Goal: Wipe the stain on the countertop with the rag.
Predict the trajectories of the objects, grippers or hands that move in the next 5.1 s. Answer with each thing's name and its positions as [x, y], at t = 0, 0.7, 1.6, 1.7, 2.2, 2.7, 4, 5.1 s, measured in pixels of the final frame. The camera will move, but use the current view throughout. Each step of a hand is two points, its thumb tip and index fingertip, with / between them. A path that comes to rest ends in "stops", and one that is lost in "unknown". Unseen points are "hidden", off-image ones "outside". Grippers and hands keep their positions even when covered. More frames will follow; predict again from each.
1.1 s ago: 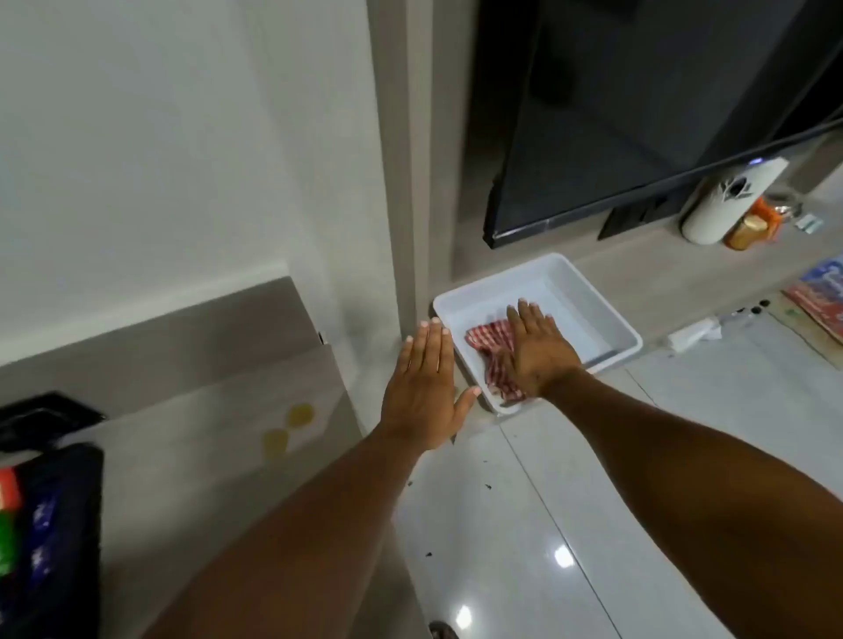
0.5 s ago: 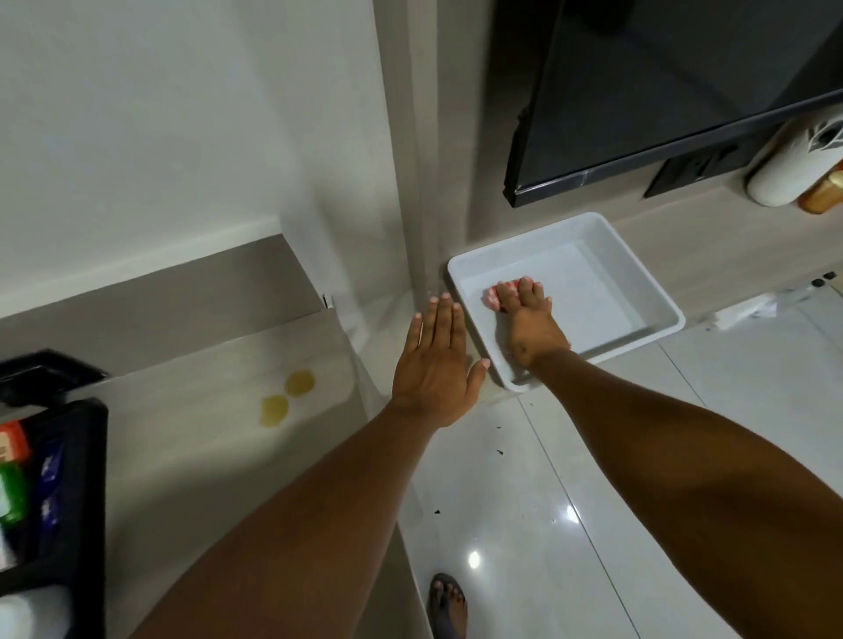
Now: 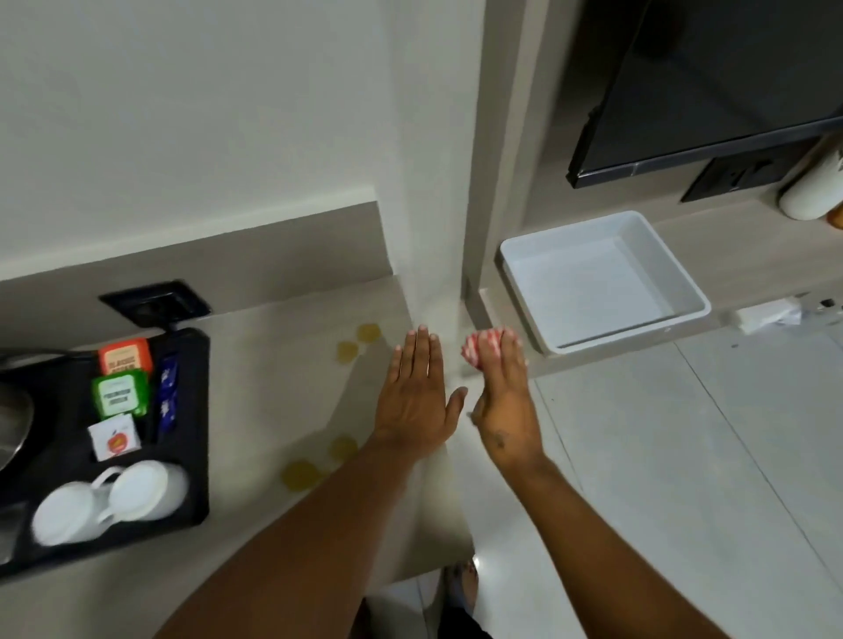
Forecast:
red and white checkered rag: [485, 353] [394, 498] [389, 373] [385, 391] [361, 357] [301, 350] [292, 441] [337, 446]
left hand: [461, 384]/[429, 335] [279, 564]/[242, 501] stops
right hand: [475, 399]/[485, 330] [382, 507]/[411, 471] [382, 379]/[382, 348] [376, 397]/[380, 366] [355, 366]/[349, 336] [294, 362]/[285, 342] [295, 463]/[259, 439] [322, 462]/[306, 431]

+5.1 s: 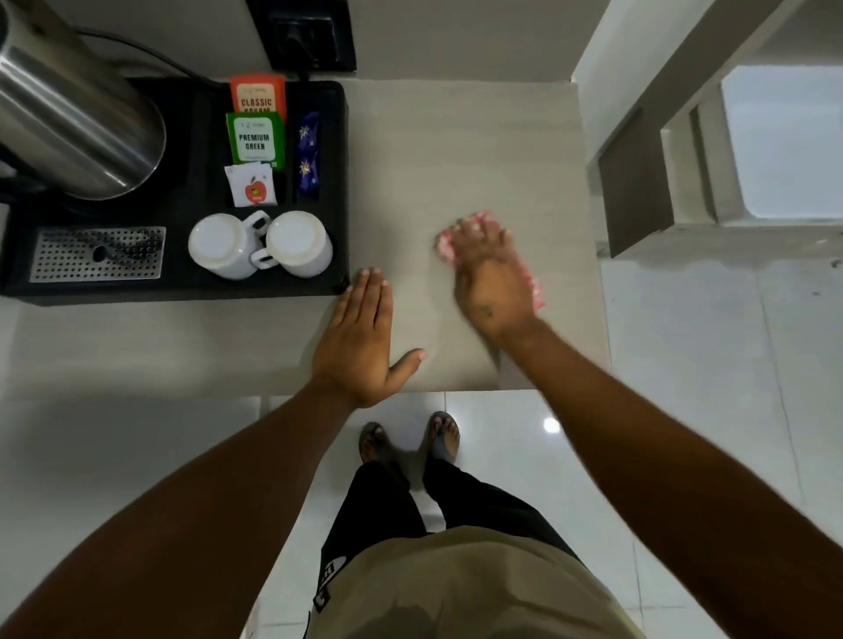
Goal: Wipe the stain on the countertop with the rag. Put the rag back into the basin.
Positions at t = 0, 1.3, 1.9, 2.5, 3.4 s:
red and white checkered rag: [485, 256] [505, 184] [472, 125] [515, 299] [771, 140]
left hand: [421, 348]/[381, 283] [438, 316]/[403, 255] [436, 317]/[401, 256] [441, 314]/[403, 250] [738, 185]/[709, 119]
right hand: [469, 266]/[455, 232] [490, 191]/[478, 168] [460, 129]/[444, 116] [500, 301]/[500, 274] [741, 150]/[759, 110]

